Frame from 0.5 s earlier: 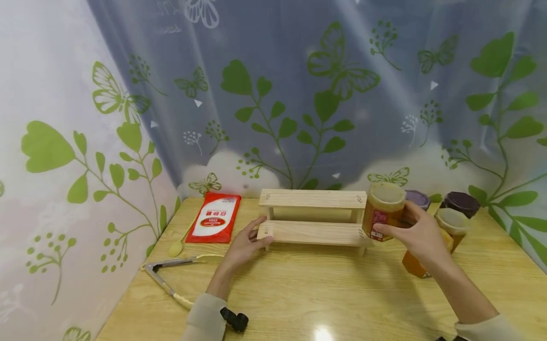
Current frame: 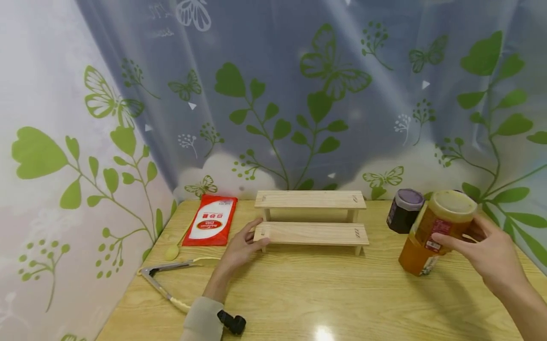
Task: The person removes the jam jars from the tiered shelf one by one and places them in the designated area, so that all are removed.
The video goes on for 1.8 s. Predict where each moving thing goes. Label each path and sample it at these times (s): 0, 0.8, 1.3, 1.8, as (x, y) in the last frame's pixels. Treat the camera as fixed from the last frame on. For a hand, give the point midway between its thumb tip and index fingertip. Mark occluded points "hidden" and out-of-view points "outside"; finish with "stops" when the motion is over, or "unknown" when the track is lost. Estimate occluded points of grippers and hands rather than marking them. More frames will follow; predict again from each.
amber jam jar with pink label: (443, 223) (494, 238) (483, 253) (482, 254)
right hand: (433, 215) (485, 227) (474, 239) (469, 240)

